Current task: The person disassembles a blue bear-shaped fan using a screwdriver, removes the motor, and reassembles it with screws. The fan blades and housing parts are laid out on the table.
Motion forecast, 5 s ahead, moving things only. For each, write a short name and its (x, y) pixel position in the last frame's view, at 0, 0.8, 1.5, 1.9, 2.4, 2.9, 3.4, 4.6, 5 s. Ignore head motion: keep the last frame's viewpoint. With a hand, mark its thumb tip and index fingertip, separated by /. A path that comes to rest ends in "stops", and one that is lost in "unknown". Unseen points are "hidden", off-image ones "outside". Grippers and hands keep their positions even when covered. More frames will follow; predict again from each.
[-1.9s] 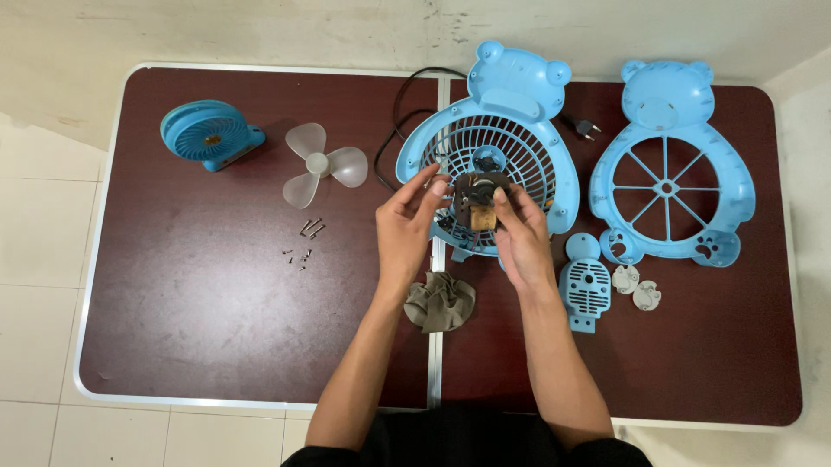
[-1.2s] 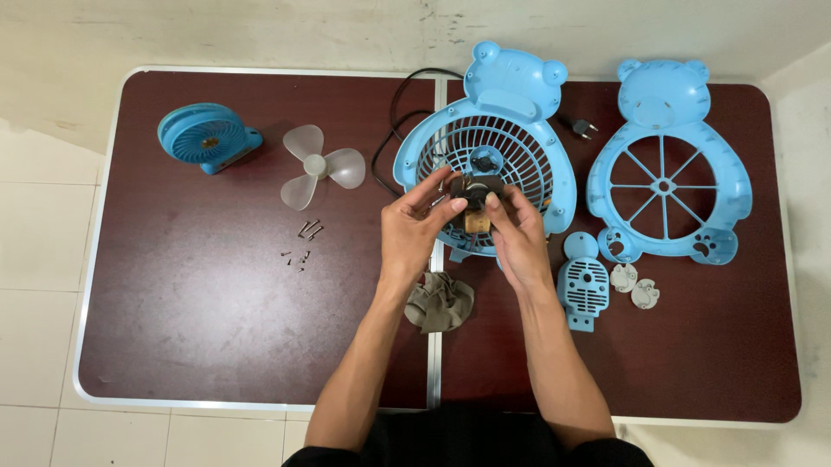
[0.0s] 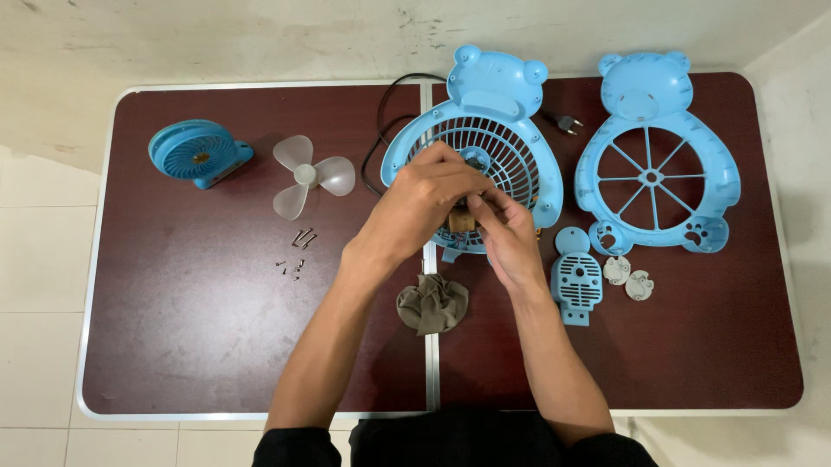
dark metal fan motor with coil: (464, 214) (458, 219) (458, 221) (466, 205) (466, 199) (464, 197) (459, 200) (465, 203) (471, 205)
left hand: (470, 196)/(489, 182) (462, 208)/(472, 198) (472, 218)/(472, 207) (478, 211)/(489, 180) (466, 206)/(446, 166) (465, 202)/(453, 172) (461, 204)/(449, 176) (466, 210)/(452, 176) (472, 208)/(461, 175)
right hand: (475, 200)/(467, 192) (468, 205)/(462, 194) (465, 210)/(462, 198) (473, 207)/(466, 192) (486, 197)/(477, 186) (483, 198)/(469, 186) (478, 203)/(499, 180) (485, 206)/(490, 186) (492, 202)/(498, 177)

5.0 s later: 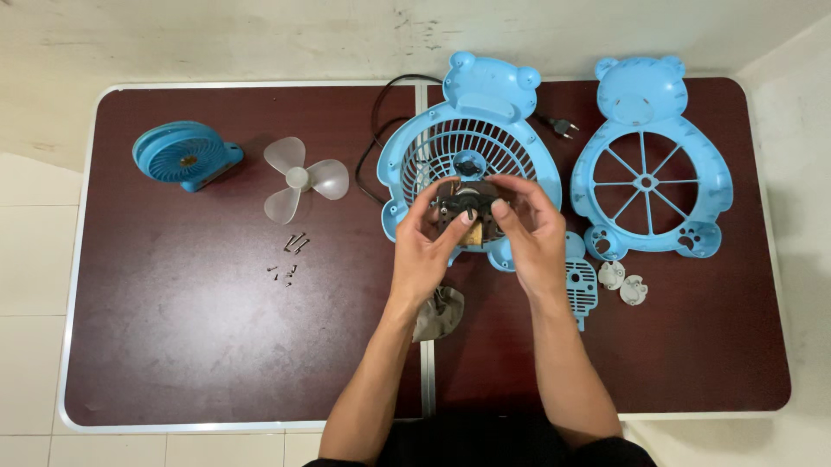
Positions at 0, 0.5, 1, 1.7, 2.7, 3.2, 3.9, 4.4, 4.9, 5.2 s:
dark metal fan motor with coil: (469, 211) (462, 206) (467, 208) (450, 201) (453, 209) (452, 209) (450, 216) stops
orange and black screwdriver: hidden hidden hidden (534, 237) (527, 230) (589, 202) (528, 231) (519, 233) (511, 234) (511, 236)
left hand: (470, 215)/(458, 180) (467, 214)/(455, 179) (471, 218)/(463, 181) (456, 201)/(442, 170) (456, 209)/(445, 184) (456, 209)/(446, 185) (458, 216)/(443, 193) stops
right hand: (491, 209)/(496, 183) (461, 222)/(469, 202) (456, 213)/(476, 198) (583, 190)/(575, 187) (519, 234)/(545, 219) (579, 219)/(601, 205) (529, 242)/(540, 215) (519, 242)/(529, 217) (501, 253)/(511, 224) (498, 244)/(516, 225)

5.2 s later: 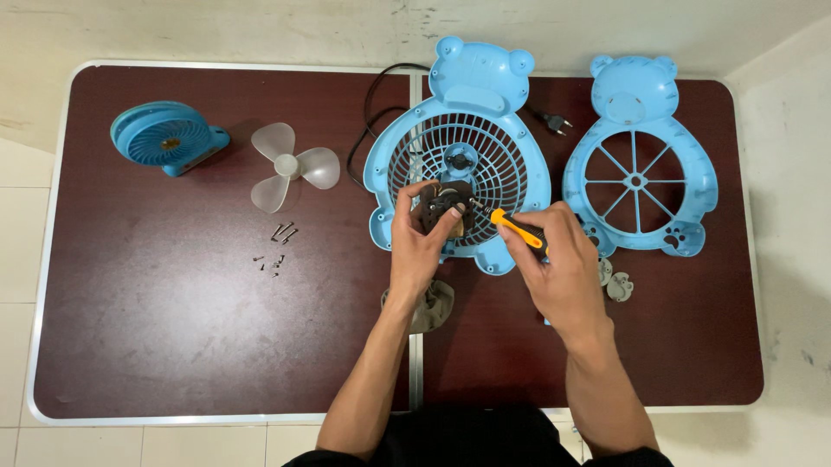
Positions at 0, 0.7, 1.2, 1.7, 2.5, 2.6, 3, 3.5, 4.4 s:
orange and black screwdriver: (513, 226) (509, 222) (508, 221) (503, 218) (500, 217) (501, 220) (500, 222) (498, 218) (492, 217)

